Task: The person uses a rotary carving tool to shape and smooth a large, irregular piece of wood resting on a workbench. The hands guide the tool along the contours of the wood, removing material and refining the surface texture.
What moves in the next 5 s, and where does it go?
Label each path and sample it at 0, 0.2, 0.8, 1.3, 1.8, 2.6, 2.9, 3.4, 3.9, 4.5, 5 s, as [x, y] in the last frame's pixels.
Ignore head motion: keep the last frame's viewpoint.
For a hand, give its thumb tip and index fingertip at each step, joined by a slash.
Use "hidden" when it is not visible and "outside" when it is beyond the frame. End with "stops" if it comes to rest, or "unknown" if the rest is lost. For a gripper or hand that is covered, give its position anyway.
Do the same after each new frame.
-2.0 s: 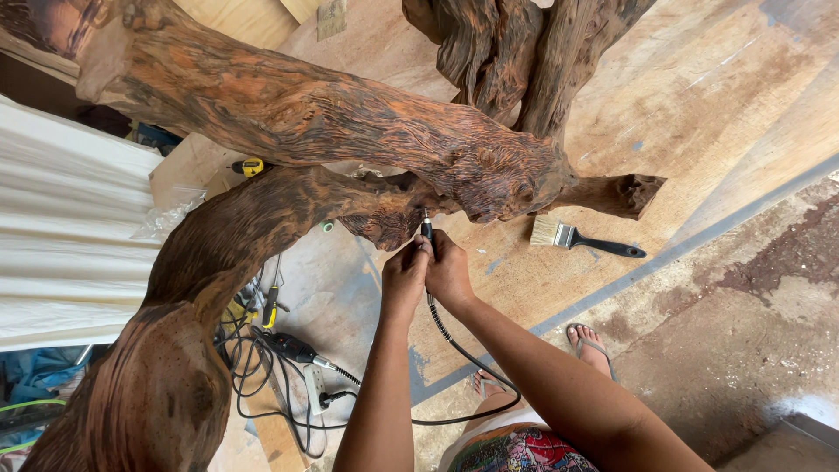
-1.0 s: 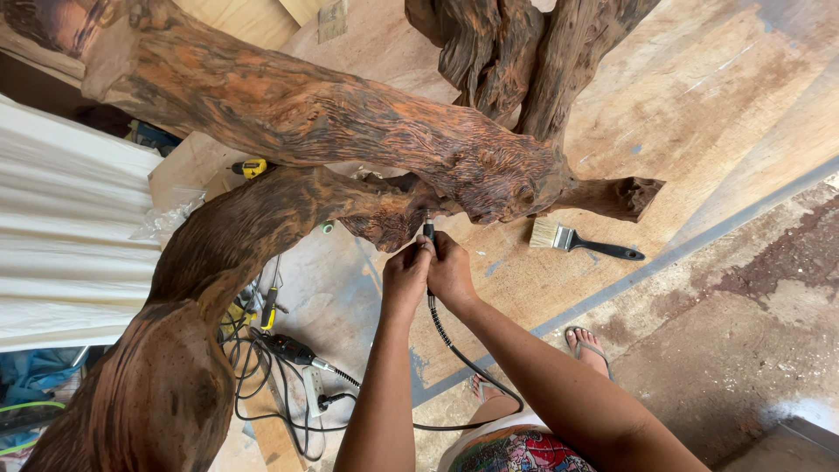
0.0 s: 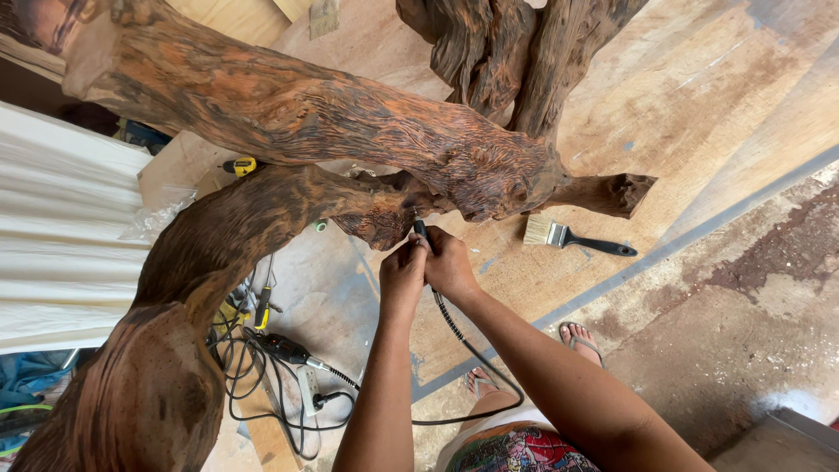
right hand: [418, 244]/[416, 246] [422, 244]/[419, 247] [417, 252]/[413, 254] [412, 250]/[406, 255] [408, 245]/[405, 254] [420, 248]/[417, 255] [410, 250]/[408, 260] [414, 248]/[412, 262] [409, 246]/[405, 258] [410, 251]/[413, 262] [417, 252]/[417, 260]

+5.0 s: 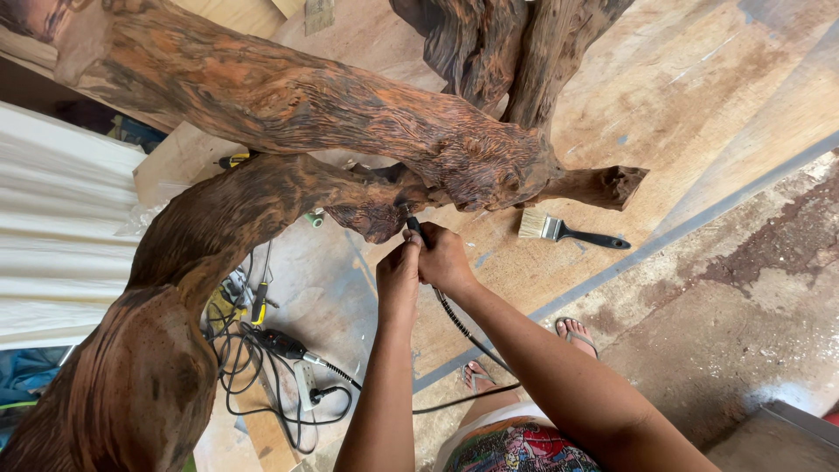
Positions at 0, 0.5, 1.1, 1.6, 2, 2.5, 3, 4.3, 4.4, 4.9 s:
left hand: [420, 242]/[427, 258] [414, 241]/[424, 257] [416, 247]/[424, 265] [417, 246]/[427, 257] [419, 247]/[427, 252] [422, 246]/[432, 251] [422, 250]/[427, 249] [416, 243]/[409, 238] stops
right hand: [410, 247]/[410, 255] [408, 249]/[404, 258] [407, 247]/[405, 260] [415, 241]/[411, 252] [412, 247]/[412, 258] [414, 244]/[418, 248] [415, 243]/[417, 244] [411, 231]/[408, 238] [411, 232]/[407, 238] [401, 233]/[400, 237]

